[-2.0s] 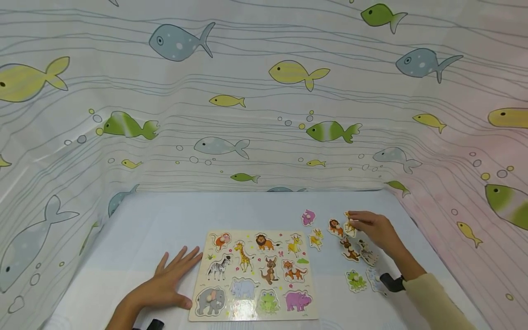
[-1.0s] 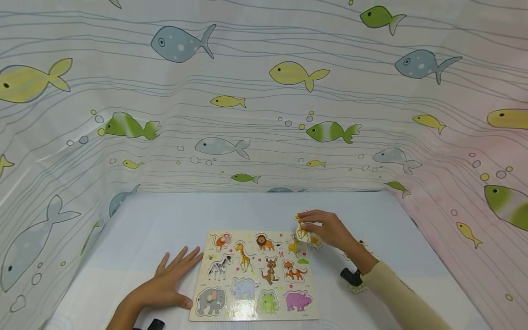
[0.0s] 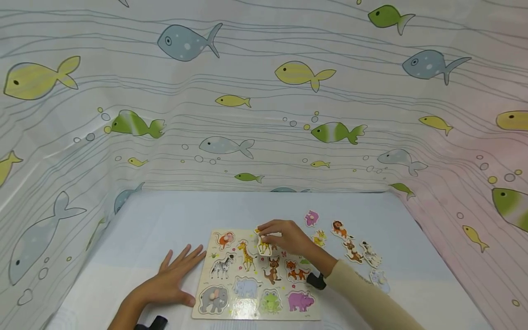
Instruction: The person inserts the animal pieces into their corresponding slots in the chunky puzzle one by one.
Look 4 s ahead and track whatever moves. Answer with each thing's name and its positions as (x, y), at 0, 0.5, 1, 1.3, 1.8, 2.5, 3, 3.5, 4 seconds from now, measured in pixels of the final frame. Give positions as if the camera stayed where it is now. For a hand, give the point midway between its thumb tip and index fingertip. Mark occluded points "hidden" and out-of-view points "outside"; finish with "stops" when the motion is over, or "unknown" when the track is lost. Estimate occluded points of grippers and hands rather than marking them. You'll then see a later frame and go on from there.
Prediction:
yellow giraffe puzzle piece: (263, 244) (251, 253) (248, 258) stops
right hand: (256, 239) (243, 246) (239, 252) (239, 253) (239, 255) (238, 254) (238, 255) (238, 255) (237, 250)

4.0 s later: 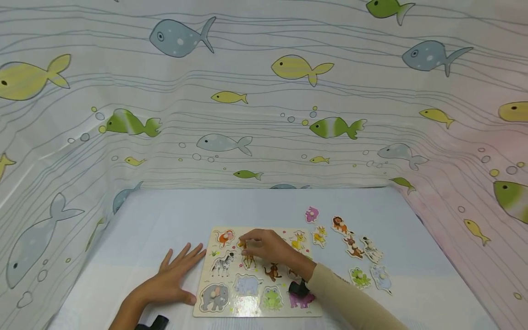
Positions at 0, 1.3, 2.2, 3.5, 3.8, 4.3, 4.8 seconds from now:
right hand: (236, 248) (318, 219) (340, 220) (338, 225) stops

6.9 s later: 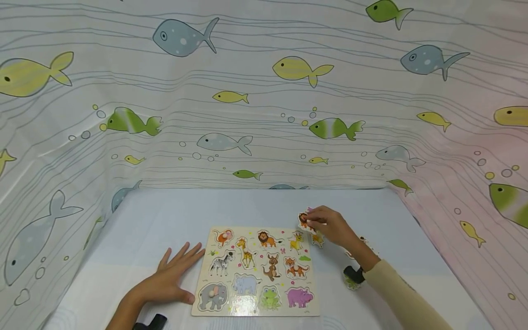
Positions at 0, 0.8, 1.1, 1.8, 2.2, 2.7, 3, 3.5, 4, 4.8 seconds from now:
orange lion puzzle piece: (306, 221) (282, 231) (275, 233) (267, 237) stops
right hand: (303, 222) (278, 232) (271, 234) (261, 238) stops

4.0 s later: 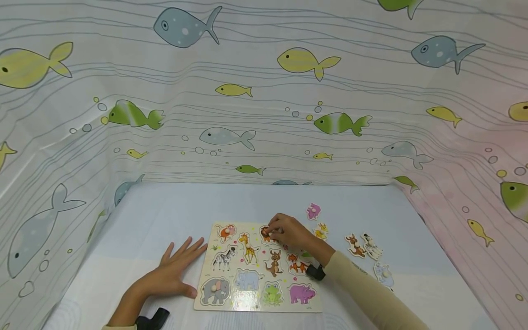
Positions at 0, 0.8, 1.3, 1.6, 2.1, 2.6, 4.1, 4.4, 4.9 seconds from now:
right hand: (263, 236) (262, 235) (278, 220) (302, 216) (340, 220) (368, 235) (386, 270) (381, 271) (379, 272)

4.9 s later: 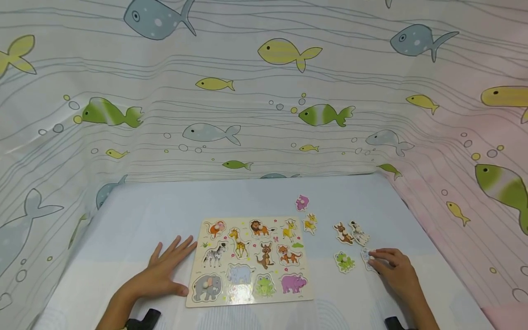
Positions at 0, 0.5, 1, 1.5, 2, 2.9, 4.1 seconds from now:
pale blue rhino puzzle piece: (369, 259) (371, 256) (372, 254) (354, 246) (321, 238) (271, 245) (239, 269)
right hand: (366, 259) (371, 255) (372, 252) (351, 244) (316, 238) (268, 247) (233, 271)

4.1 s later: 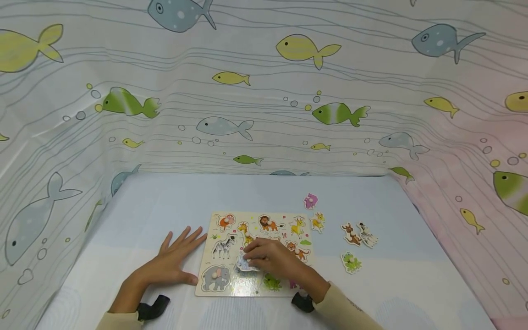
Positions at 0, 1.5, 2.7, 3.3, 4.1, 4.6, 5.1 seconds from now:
right hand: (241, 263) (239, 269) (247, 258) (310, 233) (351, 250) (349, 255) (347, 257)

